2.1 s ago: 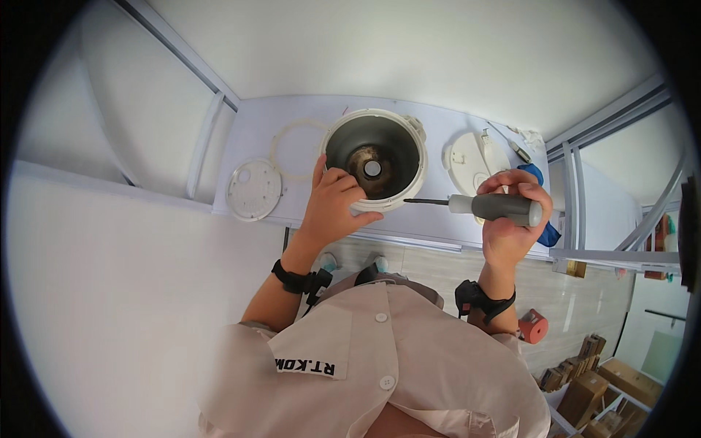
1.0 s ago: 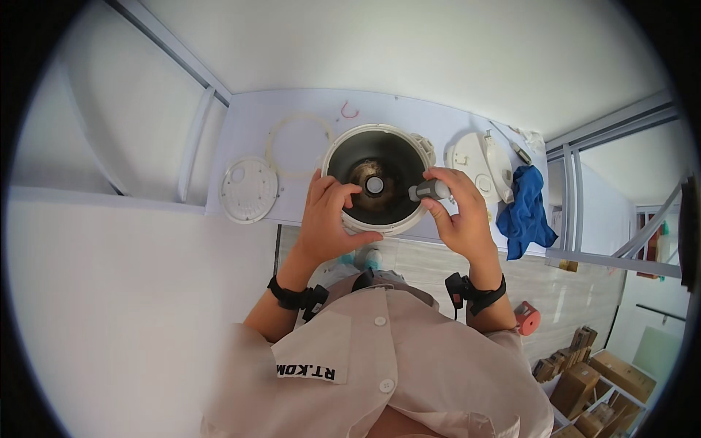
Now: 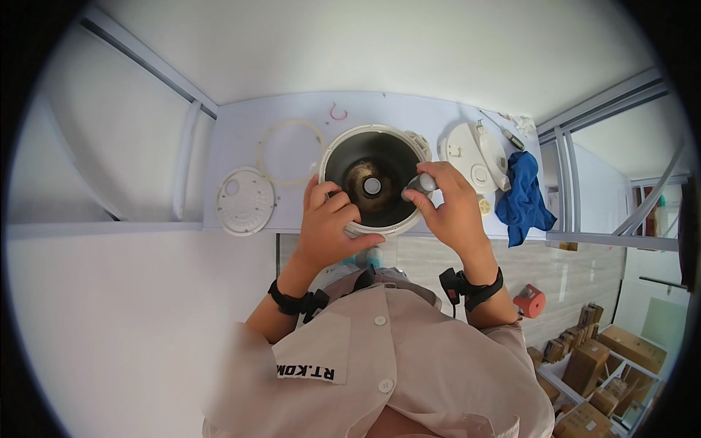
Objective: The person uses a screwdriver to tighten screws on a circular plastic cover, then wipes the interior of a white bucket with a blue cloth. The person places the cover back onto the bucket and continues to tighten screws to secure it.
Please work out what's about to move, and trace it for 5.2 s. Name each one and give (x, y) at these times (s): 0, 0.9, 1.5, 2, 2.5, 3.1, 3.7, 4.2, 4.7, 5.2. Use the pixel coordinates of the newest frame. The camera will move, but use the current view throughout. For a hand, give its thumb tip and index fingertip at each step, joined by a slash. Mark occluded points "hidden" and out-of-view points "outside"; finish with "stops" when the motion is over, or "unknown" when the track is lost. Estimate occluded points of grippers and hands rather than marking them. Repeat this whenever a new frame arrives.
gray-handled screwdriver: (419, 185) (462, 201) (430, 206) (433, 212) stops
blue cloth: (524, 199) (524, 199) (524, 199) (524, 199) (524, 199) (527, 196) (569, 215) (524, 215) (381, 171) (382, 172)
left hand: (378, 240)/(352, 226) (375, 235)/(351, 223) (374, 235)/(351, 224) (393, 240)/(376, 222) (497, 236)/(497, 225) (499, 211)/(511, 185) (542, 238)/(551, 217) (471, 238)/(472, 232) (339, 188)/(333, 161) (343, 187)/(348, 148)
right hand: (407, 194)/(420, 165) (458, 208)/(475, 217) (422, 213)/(433, 205) (432, 211)/(442, 199) (501, 217)/(515, 203) (515, 204)/(522, 192) (556, 231)/(574, 222) (524, 215)/(530, 194) (387, 164)/(391, 130) (357, 183)/(360, 155)

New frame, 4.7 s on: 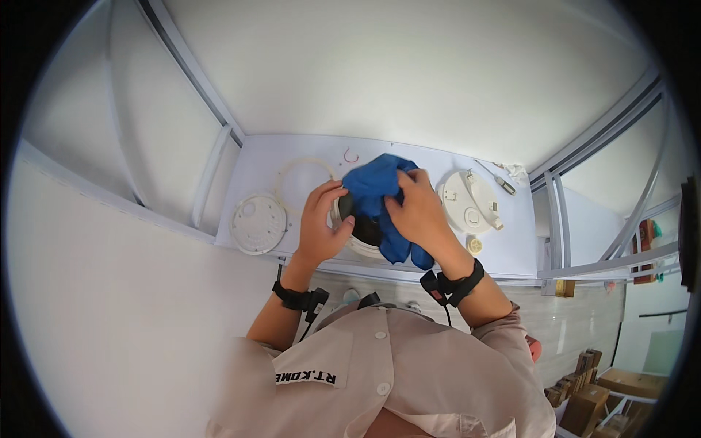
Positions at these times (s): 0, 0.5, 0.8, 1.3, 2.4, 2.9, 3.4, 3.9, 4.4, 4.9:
blue cloth: (383, 203) (385, 208) (387, 209) (388, 209) (400, 208) (398, 226) (388, 215) (391, 217) (393, 209) (384, 207)
left hand: (347, 216)/(344, 191) (350, 217)/(358, 183) stops
right hand: (389, 198)/(394, 170) (362, 216)/(367, 194) (367, 228)/(354, 210) (401, 239)/(378, 238) (391, 215)/(393, 213) (399, 237)/(400, 234) (386, 211)/(379, 202) (394, 233)/(387, 237) (392, 214)/(393, 214) (392, 213)/(379, 210)

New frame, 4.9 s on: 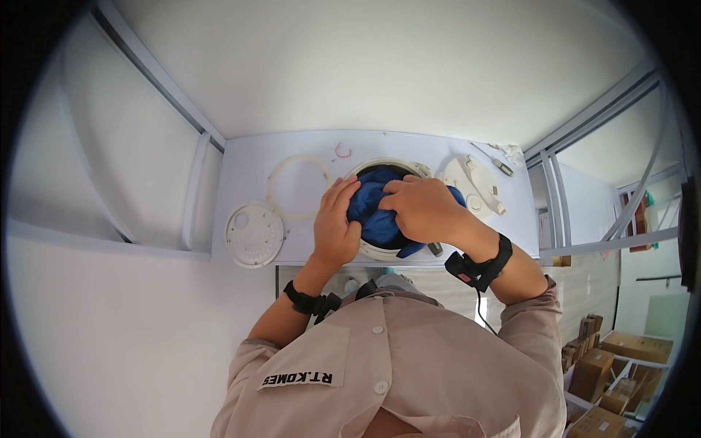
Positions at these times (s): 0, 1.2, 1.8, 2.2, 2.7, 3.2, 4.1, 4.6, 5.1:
blue cloth: (392, 210) (484, 216) (521, 212) (507, 207) (517, 214) stops
left hand: (349, 220)/(357, 184) (446, 236)/(451, 207) (506, 252)/(507, 242) (501, 249)/(502, 242) (493, 245)/(496, 236) (412, 248)/(415, 239) (281, 253)/(276, 245) (280, 251)/(278, 248) (281, 258)/(276, 253)
right hand: (398, 213)/(383, 210) (508, 239)/(506, 226) (528, 231)/(530, 214) (510, 224)/(510, 205) (521, 206)/(533, 185) (460, 225)/(459, 218) (364, 232)/(364, 225) (365, 231)/(367, 226) (305, 265)/(299, 259)

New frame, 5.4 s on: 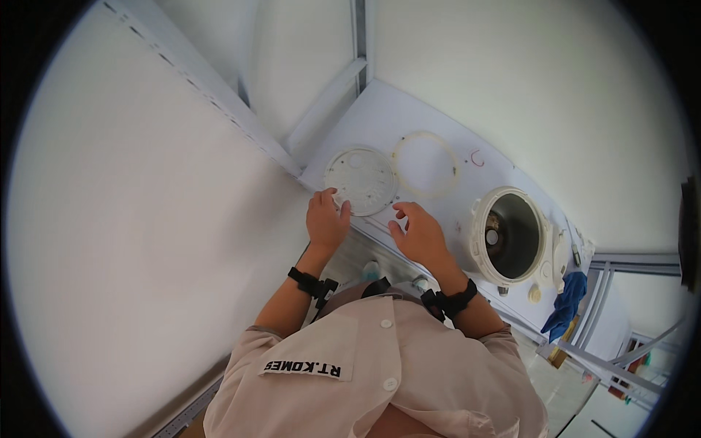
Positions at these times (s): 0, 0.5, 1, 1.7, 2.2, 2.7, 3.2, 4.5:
round silver cover with a hole: (360, 181) (362, 181) (361, 175) (411, 168) (485, 202) (510, 231) stops
left hand: (347, 204)/(335, 191) (342, 204)/(324, 191) (339, 201)/(320, 185) (365, 189)/(351, 160) (439, 211)/(429, 176) (467, 235)/(464, 203) (470, 238)/(466, 208) (469, 224)/(469, 201)
right hand: (391, 224)/(395, 208) (388, 199)/(400, 188) (387, 199)/(400, 183) (428, 227)/(455, 194) (499, 251)/(513, 232) (515, 275)/(528, 259) (515, 277)/(527, 259) (518, 263)/(535, 241)

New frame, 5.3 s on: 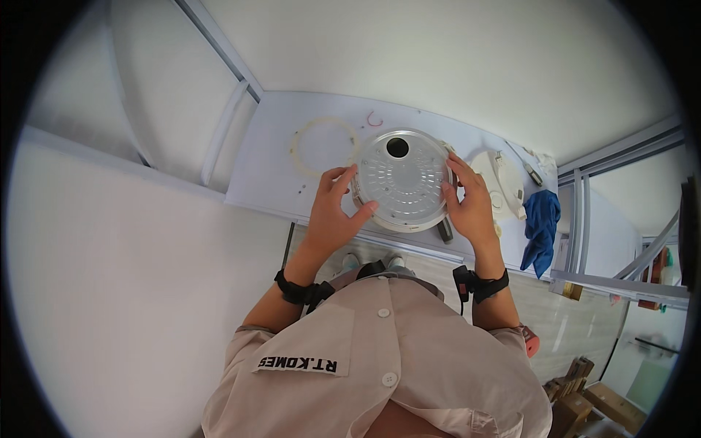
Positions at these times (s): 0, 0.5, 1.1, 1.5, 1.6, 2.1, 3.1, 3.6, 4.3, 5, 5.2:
left hand: (374, 207)/(355, 168) (383, 215)/(349, 168) (380, 210)/(343, 170) (371, 198)/(351, 155) (371, 194)/(353, 149) (370, 185)/(364, 147) (367, 161)/(369, 146) (366, 172)/(372, 141) (363, 168)/(368, 147) stops
right hand: (446, 187)/(448, 161) (448, 179)/(444, 155) (449, 181)/(444, 156) (449, 195)/(453, 170) (449, 198)/(455, 174) (444, 206)/(455, 185) (430, 221)/(445, 204) (421, 225)/(439, 201) (430, 230)/(437, 211) (412, 239)/(417, 223) (419, 232)/(425, 214)

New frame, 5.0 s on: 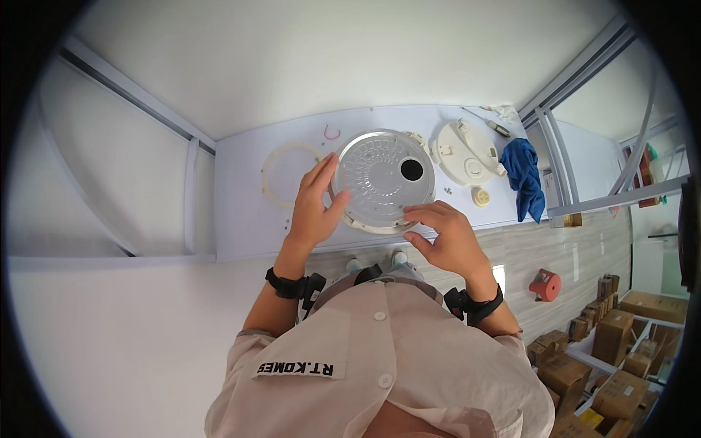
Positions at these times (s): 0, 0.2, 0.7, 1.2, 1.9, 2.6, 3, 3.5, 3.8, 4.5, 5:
left hand: (344, 191)/(335, 159) (340, 187)/(331, 159) (335, 170)/(332, 155) (341, 182)/(330, 153) (337, 197)/(327, 161) (329, 188)/(329, 155) (342, 205)/(329, 169) (346, 213)/(324, 173) (357, 225)/(332, 177) (354, 223)/(337, 199) (348, 206)/(330, 180)
right hand: (409, 235)/(408, 219) (413, 227)/(413, 208) (421, 206)/(424, 182) (423, 214)/(425, 193) (423, 217)/(423, 196) (423, 222)/(424, 202) (421, 213)/(428, 182) (414, 201)/(419, 163) (406, 228)/(401, 210) (423, 217)/(422, 208) (425, 187)/(425, 176)

